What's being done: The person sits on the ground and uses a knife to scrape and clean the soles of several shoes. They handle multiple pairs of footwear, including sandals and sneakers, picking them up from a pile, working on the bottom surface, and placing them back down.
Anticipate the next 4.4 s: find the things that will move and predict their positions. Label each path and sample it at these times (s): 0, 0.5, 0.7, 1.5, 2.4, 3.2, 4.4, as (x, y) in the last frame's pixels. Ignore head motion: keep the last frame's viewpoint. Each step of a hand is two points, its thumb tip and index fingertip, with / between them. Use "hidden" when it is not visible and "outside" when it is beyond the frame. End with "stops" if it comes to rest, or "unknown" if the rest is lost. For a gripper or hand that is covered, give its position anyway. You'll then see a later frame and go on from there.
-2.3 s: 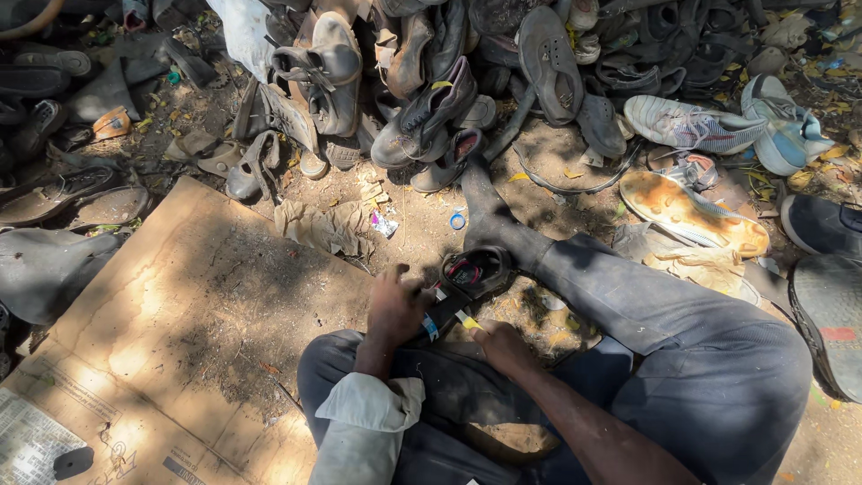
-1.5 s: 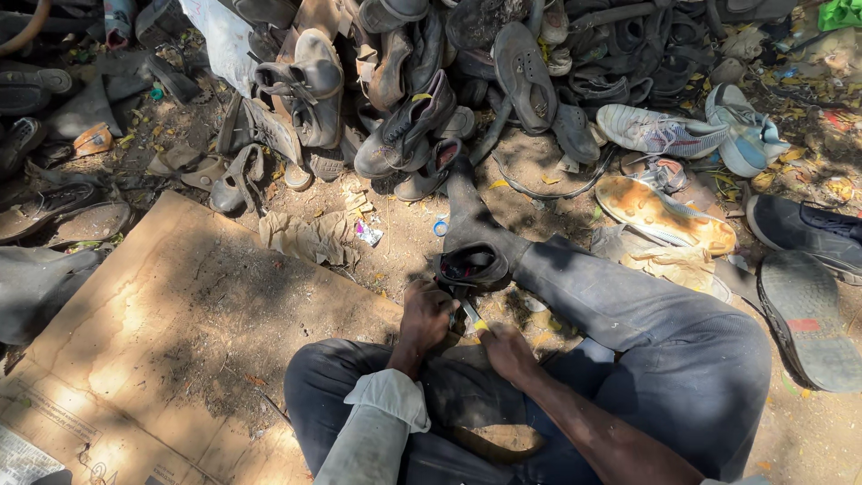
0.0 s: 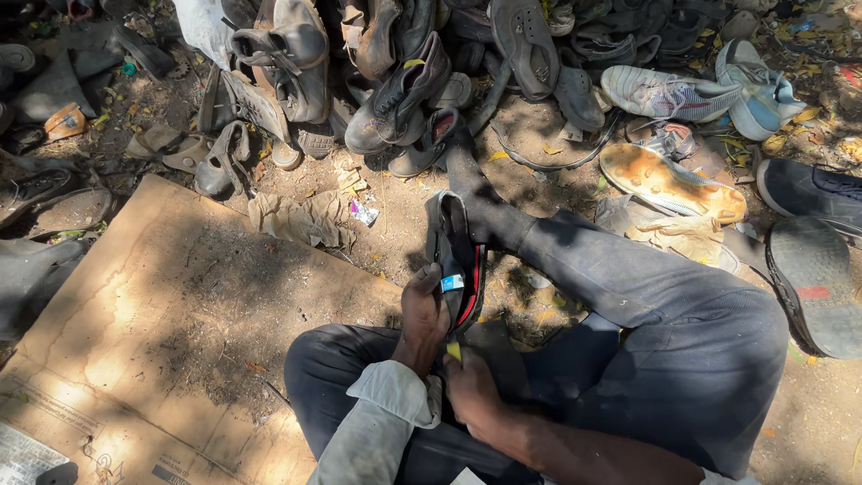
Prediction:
knife with yellow handle: (454, 349) (470, 312) (451, 275) (421, 318) (432, 354) (474, 300) (494, 291)
black shoe with red-edged sole: (455, 267) (429, 276) (428, 269) (428, 280) (426, 290) (435, 266) (466, 271)
left hand: (435, 266)/(443, 268) (418, 282)/(399, 268) (417, 275)/(405, 272) (394, 273)/(385, 281) (284, 323)/(287, 317) (437, 295)/(420, 283) (444, 260)/(419, 251)
right hand: (447, 358)/(446, 372) (484, 335)/(480, 321) (465, 294)/(464, 272) (424, 324)/(419, 305) (464, 347)/(448, 336) (492, 315)/(482, 299) (508, 309)/(506, 297)

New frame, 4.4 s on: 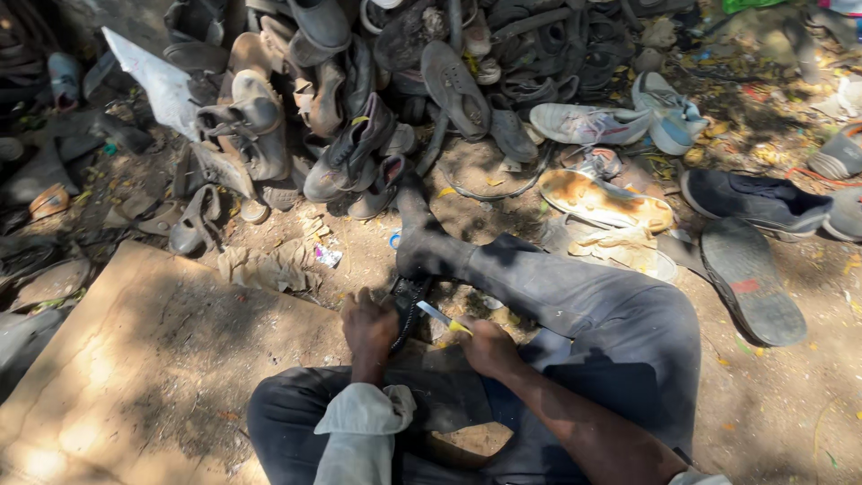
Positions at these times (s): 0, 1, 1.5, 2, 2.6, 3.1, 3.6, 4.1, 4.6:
knife with yellow handle: (446, 319) (417, 312) (426, 307) (446, 273) (436, 286) (432, 320) (393, 312) (400, 326) (410, 342)
dark leather lace-up shoe with pink lining: (347, 156) (347, 156) (342, 178) (355, 290) (376, 305) (383, 300) stops
left hand: (390, 293)/(367, 288) (189, 216)/(171, 215) (329, 221)/(335, 226) (359, 293)/(355, 294) (363, 321)/(352, 317) (376, 320)/(372, 314) (388, 332)/(388, 321) (385, 339)/(382, 326) (381, 332)/(378, 316)
right hand: (460, 335)/(459, 324) (436, 325)/(435, 311) (440, 314)/(440, 306) (461, 299)/(466, 295) (453, 310)/(452, 293) (448, 335)/(449, 314) (413, 329)/(401, 304) (419, 349)/(407, 321) (417, 354)/(417, 336)

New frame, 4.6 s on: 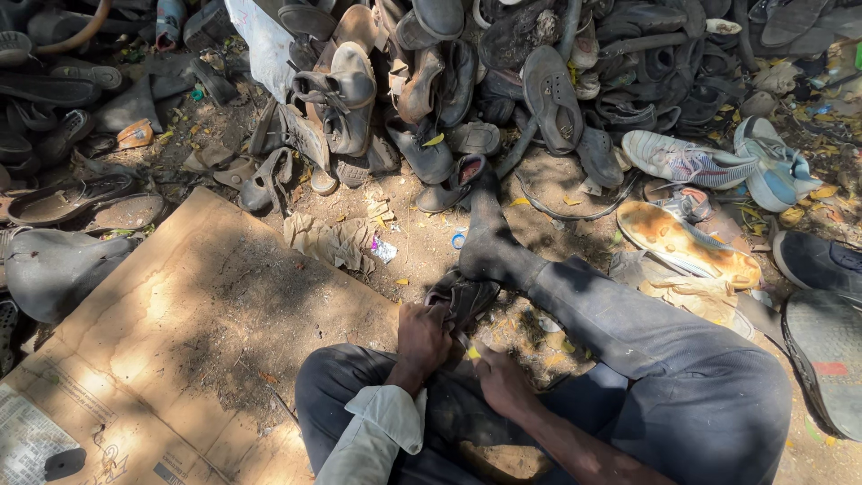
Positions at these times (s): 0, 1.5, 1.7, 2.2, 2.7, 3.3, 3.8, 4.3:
knife with yellow handle: (469, 348) (514, 389) (515, 388) (518, 385) (519, 319) (500, 318) (496, 328) (485, 338)
dark leather lace-up shoe with pink lining: (458, 302) (524, 326) (524, 328) (524, 328) (456, 294) (434, 318) (435, 314) (437, 309)
left hand: (446, 332)/(445, 316) (518, 312)/(521, 314) (520, 312)/(521, 313) (512, 350)/(507, 356) (496, 308)/(501, 300) (491, 307)/(491, 300) (487, 289)/(484, 285) (471, 282)/(469, 286)
right hand: (476, 362)/(476, 343) (505, 401)/(510, 390) (499, 403)/(503, 390) (514, 401)/(518, 378) (520, 332)/(524, 316) (503, 329)/(512, 315) (497, 340)/(505, 332) (477, 346)/(479, 346)

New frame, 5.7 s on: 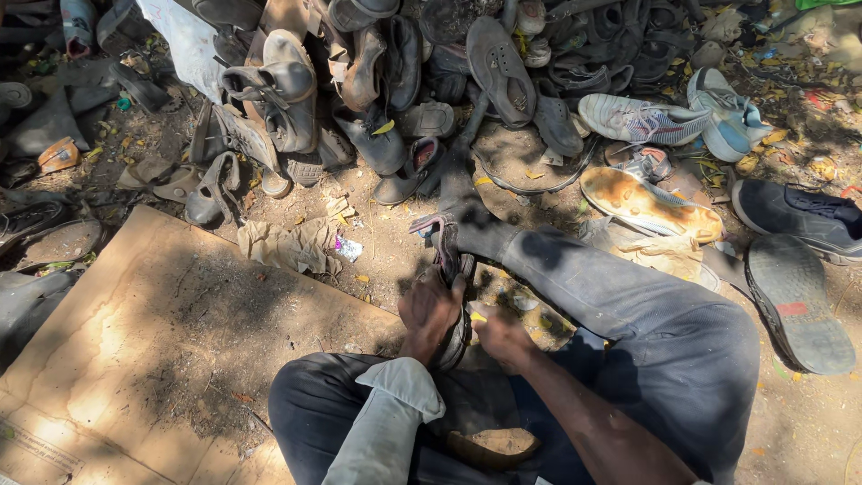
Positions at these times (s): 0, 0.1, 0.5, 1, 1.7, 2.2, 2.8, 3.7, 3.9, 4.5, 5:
knife with yellow handle: (475, 315) (470, 310) (471, 359) (466, 393) (492, 399) (497, 364) (517, 352) (483, 345) (456, 324) (457, 271) hidden
dark leather lace-up shoe with pink lining: (448, 287) (448, 289) (448, 294) (453, 301) (460, 287) (463, 269) (475, 280) (447, 287) (438, 280) (434, 285) (431, 282)
left hand: (459, 277)/(437, 279) (458, 279)/(441, 282) (456, 276)/(437, 287) (476, 321)/(430, 278) (480, 291)/(435, 277) (505, 314)/(466, 300) (503, 313)/(502, 312) (437, 318)/(426, 329) (429, 315)/(404, 272) (428, 258)/(419, 264) (429, 263)/(426, 270)
right hand: (474, 325)/(477, 324) (474, 320)/(478, 324) (473, 375)/(468, 369) (462, 405)/(457, 396) (490, 402)/(494, 406) (497, 370)/(503, 373) (514, 364)/(524, 364) (483, 363)/(483, 363) (469, 343)/(470, 340) (467, 285)/(462, 269) (473, 303)/(475, 293)

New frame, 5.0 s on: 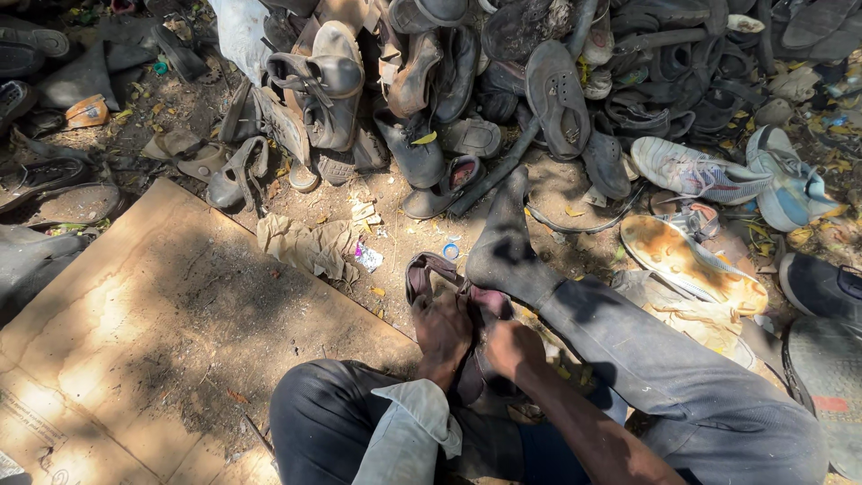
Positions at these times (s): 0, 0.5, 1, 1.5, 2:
dark leather lace-up shoe with pink lining: (458, 317) (462, 331) (445, 351) (488, 312) (496, 337)
left hand: (460, 297)/(454, 302) (448, 315)/(446, 313) (427, 336)/(418, 332) (489, 315)/(489, 319) (510, 340)/(493, 321)
right hand: (493, 340)/(496, 329) (512, 385)/(509, 374) (492, 389)/(483, 373) (519, 409)/(516, 385) (539, 388)/(544, 386)

